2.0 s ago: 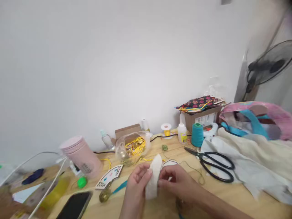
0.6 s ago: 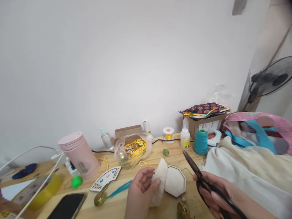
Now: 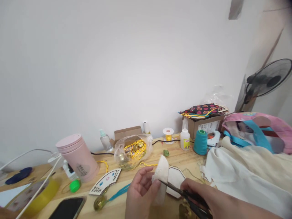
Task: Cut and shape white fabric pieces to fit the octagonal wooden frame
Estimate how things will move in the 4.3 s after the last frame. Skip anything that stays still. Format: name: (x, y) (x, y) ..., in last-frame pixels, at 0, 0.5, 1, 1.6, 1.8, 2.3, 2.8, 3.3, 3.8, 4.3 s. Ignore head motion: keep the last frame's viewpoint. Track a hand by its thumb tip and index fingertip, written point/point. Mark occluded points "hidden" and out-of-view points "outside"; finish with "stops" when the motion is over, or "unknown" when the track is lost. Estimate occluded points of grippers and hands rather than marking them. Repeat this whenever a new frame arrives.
black-handled scissors: (188, 197) (188, 195) (190, 198) (191, 198) (190, 199) (192, 202) (190, 203) (213, 184) (224, 179) (224, 179)
small white fabric piece: (161, 178) (164, 183) (164, 186) (169, 192) (170, 193) (171, 199) (173, 206) (161, 198) (199, 191) (178, 193)
left hand: (159, 178)/(151, 168) (164, 180)/(155, 170) (165, 182)/(156, 170) (169, 186)/(162, 173) (171, 188)/(164, 174) (173, 192)/(165, 173) (179, 203)/(172, 186) (163, 189)/(158, 172) (194, 176)/(183, 166) (173, 202)/(180, 192)
right hand: outside/(184, 201) outside/(184, 196) (189, 211)/(196, 214) outside/(192, 208) outside/(194, 211) (189, 217)/(200, 214) outside/(200, 214) (209, 189)/(211, 187) (190, 214)/(179, 186) (219, 152)/(211, 145)

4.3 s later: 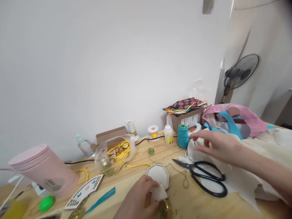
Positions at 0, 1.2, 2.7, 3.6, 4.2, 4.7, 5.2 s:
black-handled scissors: (197, 172) (197, 172) (197, 172) (195, 173) (195, 168) (198, 163) (168, 164)
small white fabric piece: (159, 192) (157, 175) (149, 176) (140, 176) (142, 176) (143, 174) (144, 171)
left hand: (154, 202)/(161, 190) (149, 169)/(150, 170) (148, 170)/(146, 173) (145, 175)/(135, 171) (144, 174)/(135, 172) (142, 170)/(138, 170) (143, 170)/(142, 167)
right hand: (195, 145)/(189, 139) (159, 168)/(156, 170) (157, 185)/(160, 189) (201, 172)/(190, 167) (200, 174)/(193, 156) (192, 167)/(185, 153) (162, 158)/(155, 163)

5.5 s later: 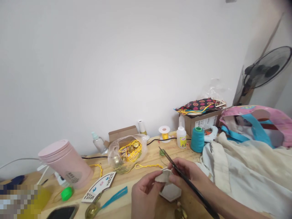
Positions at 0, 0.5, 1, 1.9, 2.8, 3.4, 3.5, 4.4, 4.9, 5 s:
black-handled scissors: (185, 178) (194, 175) (196, 177) (183, 186) (182, 189) (185, 190) (184, 190) (183, 189) (184, 194) (183, 192)
small white fabric piece: (163, 178) (173, 184) (174, 180) (155, 179) (160, 181) (159, 186) stops
left hand: (164, 179)/(162, 173) (168, 181)/(167, 179) (175, 198)/(164, 163) (164, 177)/(161, 174) (169, 179)/(170, 182) (171, 184)/(171, 185) (170, 183)/(171, 184) (167, 196)/(169, 192) (171, 194)/(168, 193) (171, 189)/(169, 191)
right hand: (171, 179)/(170, 173) (177, 175)/(176, 169) (180, 177)/(177, 167) (174, 203)/(174, 184) (175, 211)/(174, 191) (177, 207)/(177, 195) (178, 205)/(178, 189) (179, 212)/(176, 186) (181, 208)/(182, 199) (180, 209)/(184, 203)

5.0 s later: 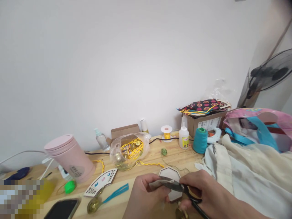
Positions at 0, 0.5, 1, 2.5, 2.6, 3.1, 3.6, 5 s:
black-handled scissors: (185, 191) (184, 187) (186, 191) (186, 187) (186, 187) (188, 192) (187, 189) (194, 195)
small white fabric piece: (161, 184) (159, 180) (160, 183) (163, 180) (162, 179) (169, 188) (167, 184) (180, 198)
left hand: (173, 187)/(171, 189) (170, 178)/(170, 185) (174, 184)/(174, 187) (169, 178)/(173, 175) (169, 177)/(173, 174) (174, 186)/(180, 186) (170, 182)/(177, 180) (186, 191)/(189, 204)
right hand: (181, 207)/(185, 201) outside/(179, 192) (178, 206)/(188, 202) (181, 201)/(188, 193) (181, 210)/(185, 191) (180, 205)/(189, 201) (181, 218)/(187, 194) (189, 202)/(197, 202)

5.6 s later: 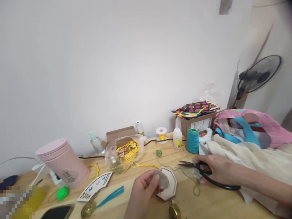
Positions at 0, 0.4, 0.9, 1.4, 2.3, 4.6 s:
black-handled scissors: (205, 171) (192, 174) (187, 168) (190, 162) stops
small white fabric piece: (162, 180) (162, 178) (162, 176) (170, 182) (172, 186) hidden
left hand: (161, 176)/(163, 172) (160, 173)/(160, 173) (162, 176)/(160, 178) (173, 188)/(170, 185) (174, 186)/(174, 190) unknown
right hand: (202, 180)/(197, 170) (182, 173)/(181, 170) (189, 167)/(181, 161) (175, 179)/(172, 179) (176, 183)/(168, 183) (183, 155)/(184, 161)

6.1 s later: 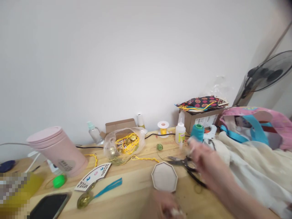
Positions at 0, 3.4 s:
small white fabric piece: (176, 214) (173, 202)
left hand: (188, 209)/(173, 218) (174, 183)/(172, 192)

